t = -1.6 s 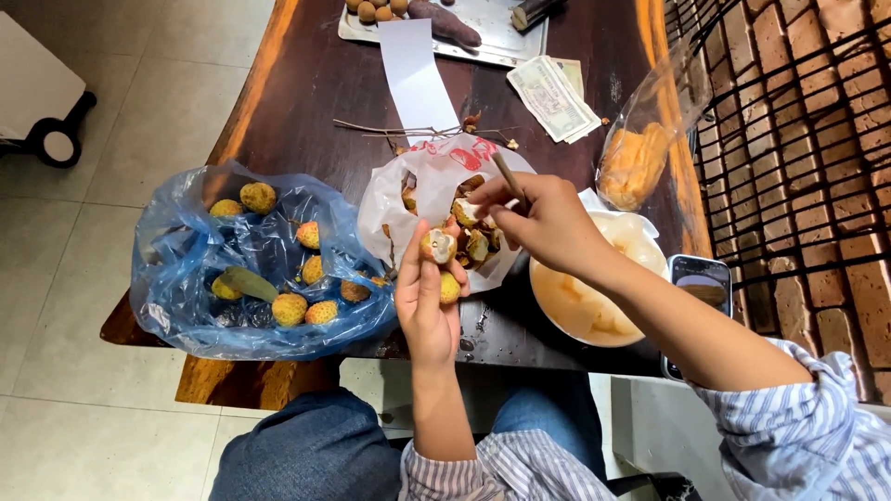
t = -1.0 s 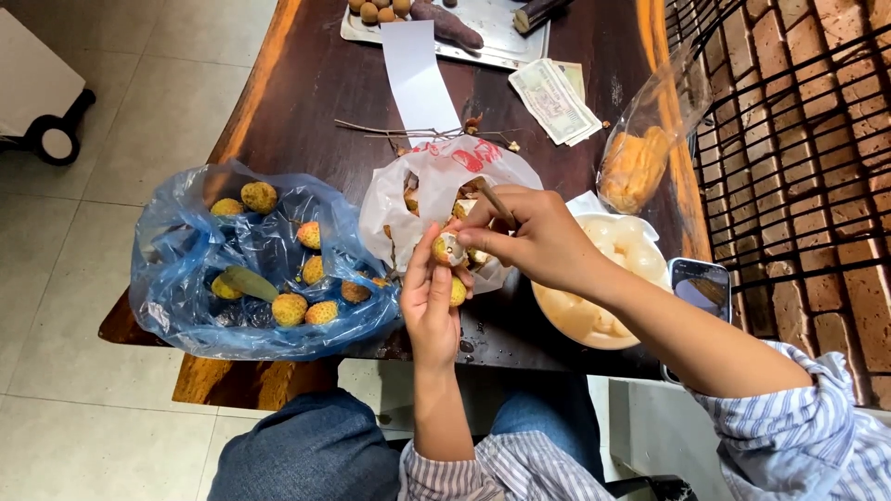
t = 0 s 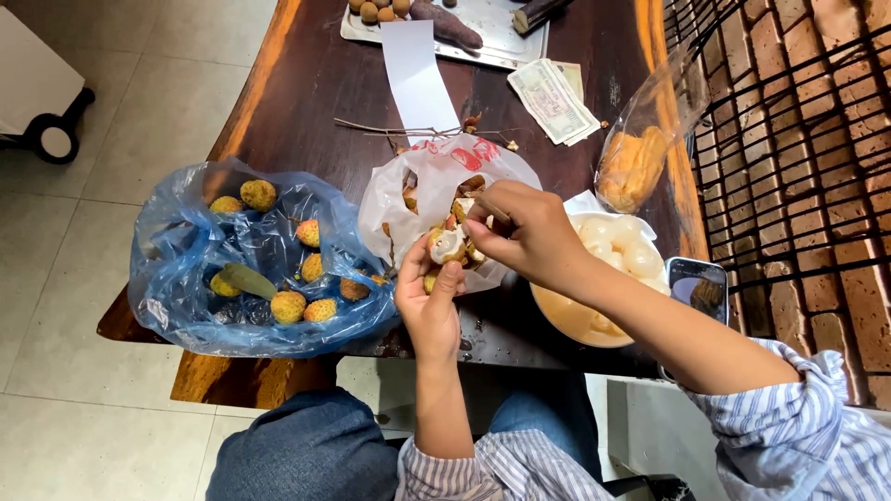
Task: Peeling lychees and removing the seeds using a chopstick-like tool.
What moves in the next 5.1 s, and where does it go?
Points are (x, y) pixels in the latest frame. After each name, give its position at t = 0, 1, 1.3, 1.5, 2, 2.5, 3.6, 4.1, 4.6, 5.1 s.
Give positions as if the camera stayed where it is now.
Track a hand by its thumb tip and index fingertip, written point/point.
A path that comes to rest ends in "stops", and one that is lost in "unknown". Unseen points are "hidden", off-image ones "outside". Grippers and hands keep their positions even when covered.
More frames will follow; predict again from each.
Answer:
partly peeled lychee: (447, 245) (457, 247) (456, 250) (455, 253) (444, 246) (457, 249) (465, 256) (472, 257) (466, 259) (449, 242)
unpeeled yellow-green lychee: (432, 283) (440, 283) (457, 292) (455, 293) (434, 284) (437, 285) (442, 288) (447, 289) (445, 291) (456, 289)
metal-tipped wooden chopstick tool: (497, 223) (505, 226) (505, 220) (506, 218) (497, 242) (496, 226) (515, 207) (511, 241) (521, 209) (510, 189)
left hand: (458, 260)/(433, 235) (463, 261)/(441, 223) (452, 262)/(449, 225) (441, 263)/(462, 240) (467, 259)/(432, 232) (475, 262)/(445, 234) (467, 275)/(448, 224) (471, 276)/(458, 231) (463, 279)/(464, 237) (443, 260)/(452, 230)
right hand: (470, 221)/(481, 228) (477, 235)/(483, 241) (480, 239)/(489, 243) (480, 244)/(485, 247) (473, 245)/(474, 246) (481, 244)/(483, 245) (484, 242)/(480, 227) (487, 244)/(492, 254) (485, 240)/(490, 244) (474, 224)/(478, 228)

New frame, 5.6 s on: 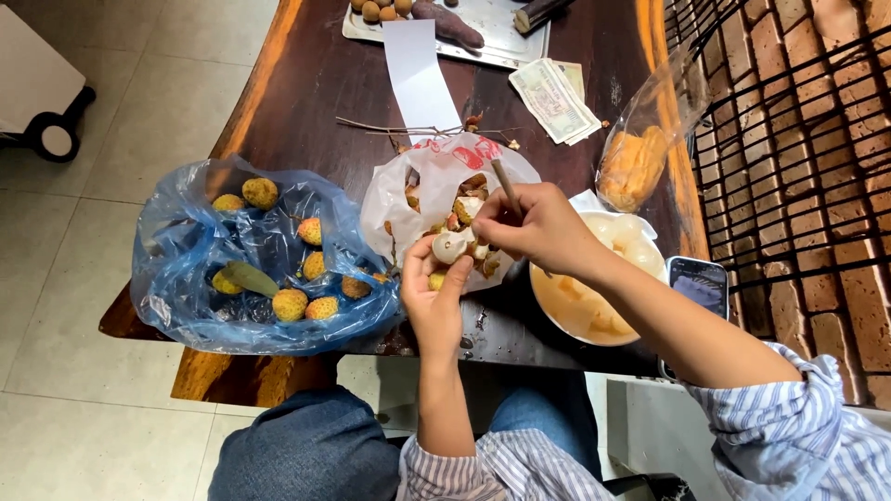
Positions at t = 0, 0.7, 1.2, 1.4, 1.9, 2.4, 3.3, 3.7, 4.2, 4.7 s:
unpeeled yellow-green lychee: (437, 281) (431, 279) (439, 284) (437, 284) (455, 297) (455, 296) (459, 290) stops
metal-tipped wooden chopstick tool: (508, 193) (500, 231) (495, 238) (497, 244) (506, 267) (488, 216) (502, 227) stops
left hand: (471, 257)/(442, 238) (470, 256)/(439, 259) (481, 260)/(447, 234) (469, 259)/(456, 241) (443, 255)/(463, 255) (438, 256)/(460, 258) (449, 256)/(446, 228) stops
right hand: (479, 229)/(483, 232) (471, 242)/(461, 225) (476, 254)/(474, 245) (485, 246)/(483, 244) (483, 248)/(470, 256) (491, 221)/(487, 211) (477, 233)/(479, 236) (484, 223)/(484, 220) (473, 235)/(467, 227) (476, 232)/(476, 234)

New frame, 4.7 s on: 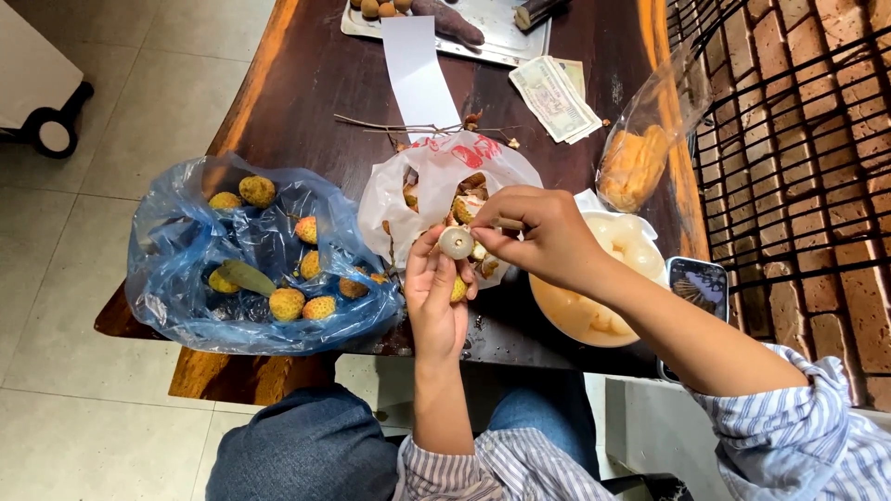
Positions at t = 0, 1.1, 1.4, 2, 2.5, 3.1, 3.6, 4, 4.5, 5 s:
partly peeled lychee: (455, 242) (457, 253) (458, 253) (461, 263) (458, 259) (460, 269) (474, 269) stops
metal-tipped wooden chopstick tool: (507, 224) (521, 226) (514, 232) (521, 175) (529, 158) (583, 239) (595, 329) (595, 338) (583, 342) (568, 330)
left hand: (445, 256)/(441, 230) (462, 268)/(456, 239) (461, 269)/(455, 231) (462, 284)/(455, 244) (458, 279)/(445, 244) (453, 289)/(448, 255) (473, 291)/(458, 257) (478, 293)/(462, 258) (477, 296)/(458, 265) (474, 287)/(462, 258)
right hand: (475, 230)/(475, 232) (481, 233)/(473, 227) (474, 243)/(473, 241) (514, 207)/(518, 188) (499, 204)/(527, 190) (595, 232)/(537, 229) (530, 308)/(546, 296) (521, 302)/(537, 304) (517, 294)/(534, 310) (508, 285)/(525, 303)

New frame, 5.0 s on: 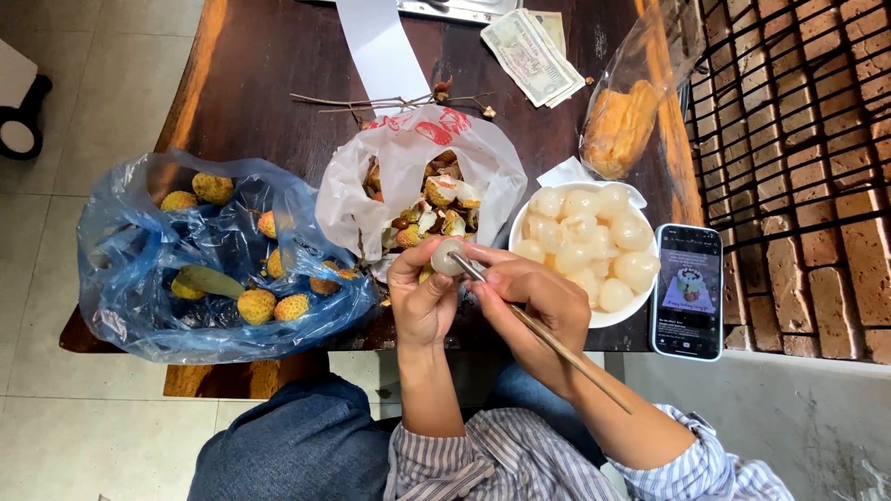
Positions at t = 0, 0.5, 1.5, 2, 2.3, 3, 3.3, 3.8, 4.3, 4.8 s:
partly peeled lychee: (450, 257) (453, 251) (462, 264) (454, 260) (456, 261) (473, 244) (470, 247) (474, 255) (465, 259) (473, 243)
unpeeled yellow-green lychee: (426, 276) (428, 271) (434, 280) (450, 288) (451, 289) (443, 273) (437, 270) (454, 288) (446, 290) (455, 282)
metal-tipped wooden chopstick tool: (539, 330) (527, 310) (539, 335) (539, 327) (544, 325) (568, 291) (563, 296) (575, 265) (555, 308) (567, 282)
left hand: (448, 278)/(433, 247) (449, 270)/(438, 243) (448, 280)/(439, 249) (432, 263)/(451, 241) (431, 254)/(459, 241) (462, 255)/(458, 221) (466, 258)/(455, 230) (455, 256)/(467, 233) (443, 252)/(463, 234) (458, 248)/(458, 225)
right hand: (472, 284)/(491, 303) (475, 275)/(494, 296) (474, 290)/(487, 302) (473, 288)/(485, 289) (473, 285)/(490, 295) (494, 257)/(505, 269) (485, 262)/(500, 275) (502, 248)/(526, 268) (475, 281)/(494, 292) (495, 252)/(506, 264)

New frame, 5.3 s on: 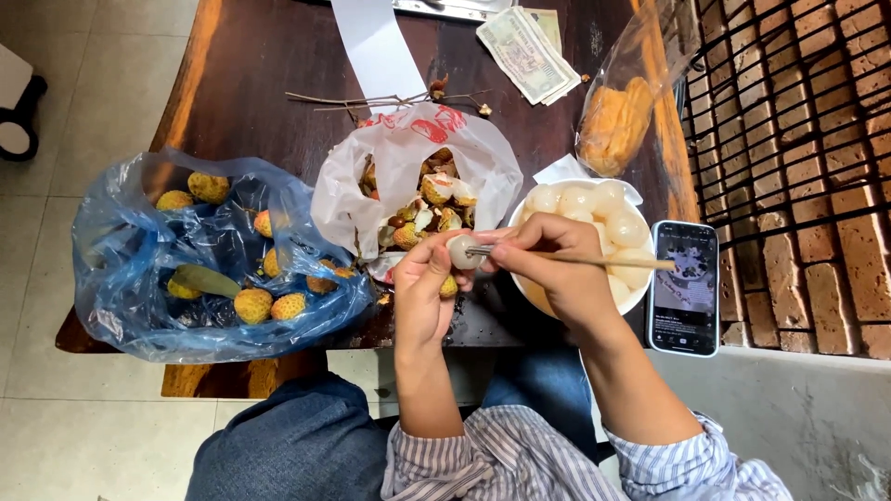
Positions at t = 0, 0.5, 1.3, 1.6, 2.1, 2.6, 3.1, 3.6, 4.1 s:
partly peeled lychee: (465, 252) (460, 247) (459, 246) (454, 243) (451, 241) (441, 236) (424, 236) (439, 237) (431, 224)
unpeeled yellow-green lychee: (447, 285) (441, 282) (445, 282) (438, 281) (417, 271) (410, 269) (420, 277) (425, 276) (399, 265)
metal-tipped wooden chopstick tool: (571, 257) (550, 288) (551, 284) (544, 291) (538, 285) (523, 280) (526, 260) (524, 262) (500, 265)
left hand: (441, 244)/(461, 230) (438, 241)/(450, 230) (443, 244)/(447, 231) (439, 244)/(439, 231) (438, 244)/(432, 230) (427, 241)/(421, 232) (409, 239)/(411, 225) (429, 241)/(421, 225) (426, 238)/(408, 227)
right hand: (483, 254)/(495, 258) (474, 272)/(488, 276) (475, 262)/(488, 271) (468, 262)/(483, 274) (461, 260)/(476, 271) (452, 255)/(463, 264) (455, 246)/(463, 243) (450, 254)/(457, 244) (447, 244)/(458, 244)

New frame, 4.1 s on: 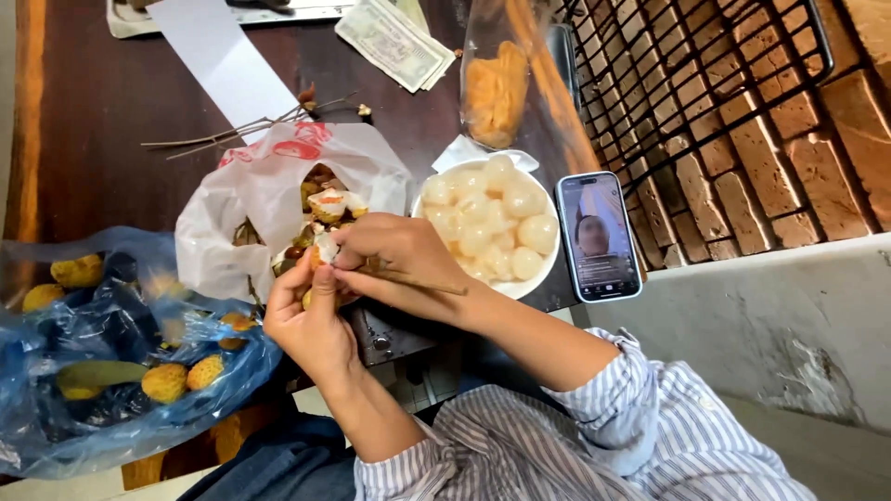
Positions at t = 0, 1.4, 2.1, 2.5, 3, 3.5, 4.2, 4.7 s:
partly peeled lychee: (324, 250) (328, 248) (331, 230) (320, 233) (316, 260) (313, 261) (311, 265) (311, 257)
unpeeled yellow-green lychee: (309, 298) (316, 298) (331, 301) (304, 300) (304, 297) (303, 296) (299, 300) (293, 308)
metal-tipped wooden chopstick tool: (400, 278) (406, 279) (429, 261) (402, 303) (398, 326) (399, 322) (398, 324) (396, 299)
left hand: (330, 263)/(310, 254) (335, 259)/(310, 253) (308, 264)/(295, 257) (306, 255)/(279, 237) (324, 255)/(310, 237) (320, 257)/(309, 242) (320, 263)/(303, 245) (308, 264)/(284, 248)
right hand: (336, 272)/(349, 269) (335, 273)/(344, 269) (350, 243)/(365, 242) (334, 262)/(348, 270) (319, 290)/(341, 299) (328, 291)/(347, 302) (322, 300)/(343, 304) (331, 260)/(328, 254)

